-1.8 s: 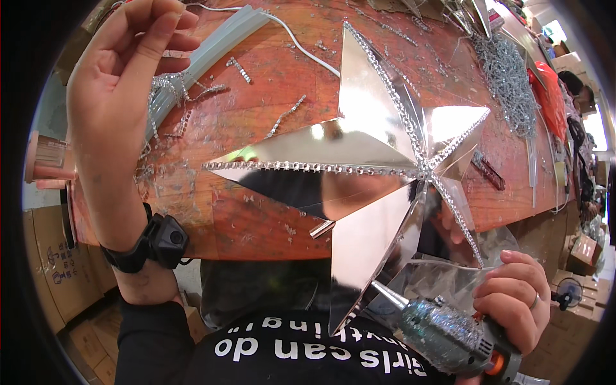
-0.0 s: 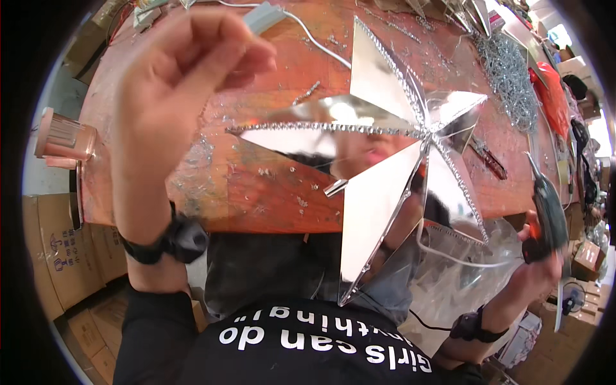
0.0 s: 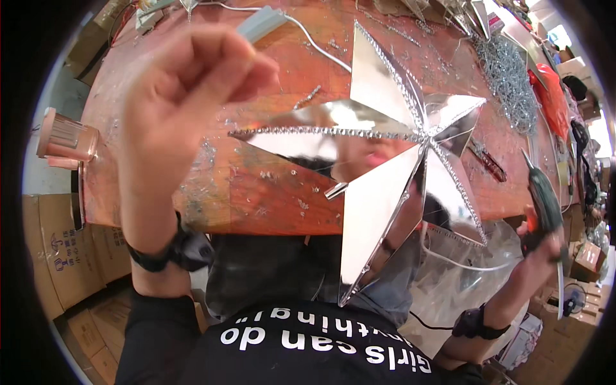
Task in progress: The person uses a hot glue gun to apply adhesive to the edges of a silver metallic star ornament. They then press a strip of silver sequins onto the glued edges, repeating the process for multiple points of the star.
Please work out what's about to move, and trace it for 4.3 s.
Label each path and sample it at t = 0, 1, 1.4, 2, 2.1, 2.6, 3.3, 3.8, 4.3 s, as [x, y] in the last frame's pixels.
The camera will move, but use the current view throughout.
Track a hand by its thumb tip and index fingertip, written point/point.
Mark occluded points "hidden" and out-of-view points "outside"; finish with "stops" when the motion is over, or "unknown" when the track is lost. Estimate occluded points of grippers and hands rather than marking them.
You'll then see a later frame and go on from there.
silver metallic star ornament: [416, 142] [434, 141] [434, 134] stops
dark green hot glue gun: [544, 207] [510, 167] stops
silver sequin strip: hidden hidden hidden hidden hidden [162, 172] [239, 214] [542, 310] [470, 245]
left hand: [233, 59]/[248, 59] [365, 254]/[361, 248] [188, 169]/[181, 165] [116, 212]/[104, 207] [120, 222]/[119, 205] [161, 184]/[155, 169] unknown
right hand: [551, 224]/[541, 211] [403, 302]/[371, 257] [407, 240]/[363, 256] [367, 305]/[351, 279] [361, 310]/[347, 287] [364, 302]/[374, 280] outside/[584, 217] [515, 316]/[485, 319] [473, 262]/[470, 268]

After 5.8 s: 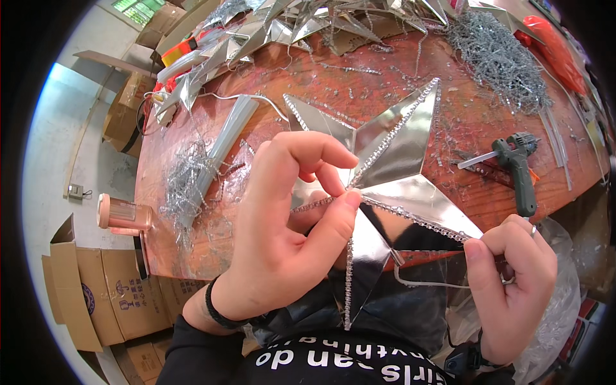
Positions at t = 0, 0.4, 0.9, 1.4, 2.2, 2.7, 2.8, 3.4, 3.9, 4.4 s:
silver sequin strip: [414, 217] [410, 215] [411, 214] [407, 214] [405, 210] [408, 213] [416, 218] [424, 222] stops
left hand: [345, 198]/[343, 158] [310, 165]/[316, 135] [338, 290]/[335, 199] [349, 304]/[343, 217] [362, 308]/[355, 210] [369, 304]/[359, 206] [372, 304]/[361, 206] [368, 295]/[354, 204] [370, 297]/[353, 204] [370, 300]/[352, 203]
right hand: [471, 244]/[489, 264] [469, 243]/[489, 265] [479, 240]/[485, 239] [470, 251]/[437, 232] [479, 238]/[448, 219] [480, 240]/[457, 218] [482, 236]/[471, 211] [503, 252]/[515, 223] [497, 247]/[510, 204] [516, 238]/[517, 203]

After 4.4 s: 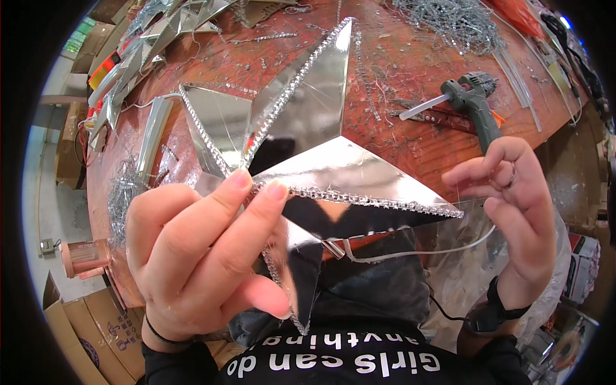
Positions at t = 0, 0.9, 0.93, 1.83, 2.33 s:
silver metallic star ornament: [274, 173] [270, 173] [265, 175] [277, 173] outside
silver sequin strip: [361, 200] [359, 201] [360, 203] [339, 186] hidden
left hand: [304, 316]/[260, 193] [299, 307]/[254, 194] [300, 311]/[253, 191] [79, 170]/[70, 154] [123, 159]/[121, 145]
right hand: [491, 194]/[485, 150] [444, 227]/[439, 126] [454, 240]/[448, 145] [412, 210]/[427, 179] outside

